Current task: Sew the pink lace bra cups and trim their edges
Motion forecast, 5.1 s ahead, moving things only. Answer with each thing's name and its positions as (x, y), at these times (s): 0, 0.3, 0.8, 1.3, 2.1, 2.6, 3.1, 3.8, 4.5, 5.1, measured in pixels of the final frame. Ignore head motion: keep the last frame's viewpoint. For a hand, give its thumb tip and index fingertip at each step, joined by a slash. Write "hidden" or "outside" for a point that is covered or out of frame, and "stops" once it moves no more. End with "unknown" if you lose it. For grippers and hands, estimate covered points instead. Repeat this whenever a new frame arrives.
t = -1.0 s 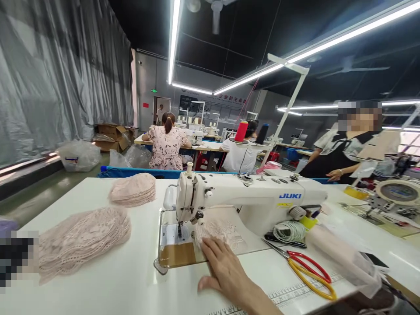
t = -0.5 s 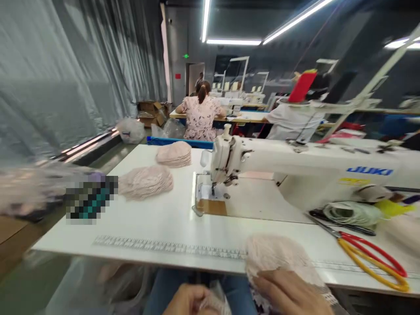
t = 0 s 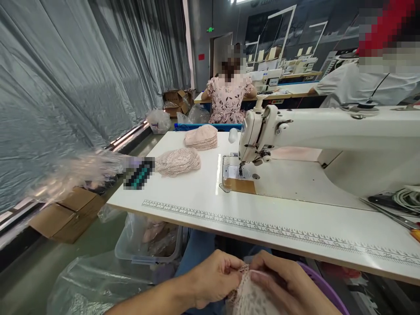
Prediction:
pink lace bra cup: (251, 296) (244, 293) (241, 290) (225, 298) (232, 307) (222, 302) (232, 313) outside (213, 287) (229, 285)
left hand: (250, 282)/(248, 289) (231, 291)/(233, 293) (250, 296)/(241, 298) (233, 287)/(230, 297) (228, 294)/(221, 311) (217, 285)/(213, 301) (230, 312)/(229, 308) (218, 311)/(221, 306) (223, 260)/(217, 268) (214, 260)/(207, 242)

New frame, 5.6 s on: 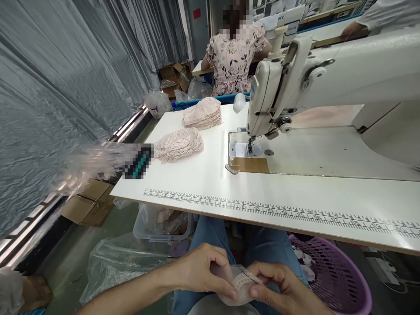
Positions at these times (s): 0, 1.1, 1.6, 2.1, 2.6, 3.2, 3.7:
pink lace bra cup: (238, 285) (248, 300) (248, 300) (250, 303) (249, 310) (250, 311) (251, 308)
left hand: (242, 303)/(227, 290) (241, 300)/(242, 300) (238, 310)/(238, 304) outside/(246, 307) outside/(243, 314) outside outside/(243, 313)
right hand: (247, 290)/(247, 297) (255, 299)/(259, 310) (261, 292)/(262, 306) (256, 306)/outside outside outside (255, 314)/outside

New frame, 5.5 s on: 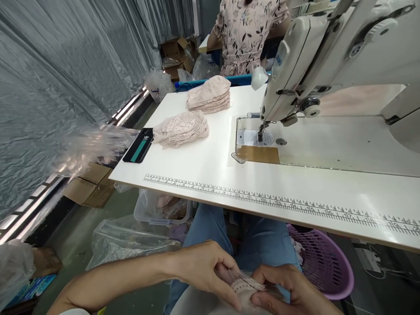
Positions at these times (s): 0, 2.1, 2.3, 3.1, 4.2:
pink lace bra cup: (245, 292) (247, 300) (245, 298) (244, 299) (246, 302)
left hand: outside/(236, 296) outside/(243, 301) outside/(244, 300) outside/(242, 305) outside/(240, 308)

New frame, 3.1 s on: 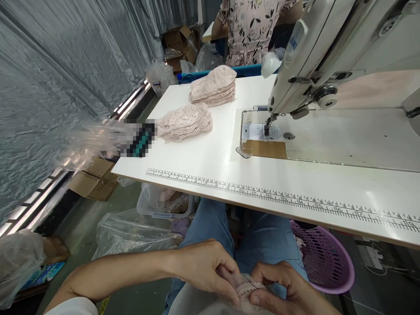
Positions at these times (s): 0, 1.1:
left hand: outside/(244, 298) (245, 309)/(242, 301)

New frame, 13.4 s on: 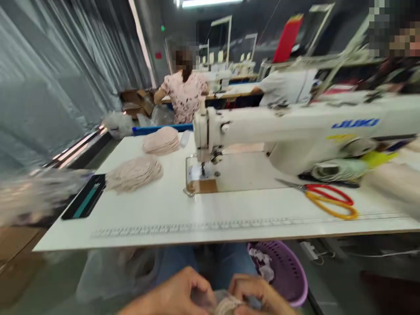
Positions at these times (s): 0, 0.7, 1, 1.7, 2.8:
pink lace bra cup: (226, 305) outside outside outside outside
right hand: (229, 311)/(227, 308) outside outside outside outside

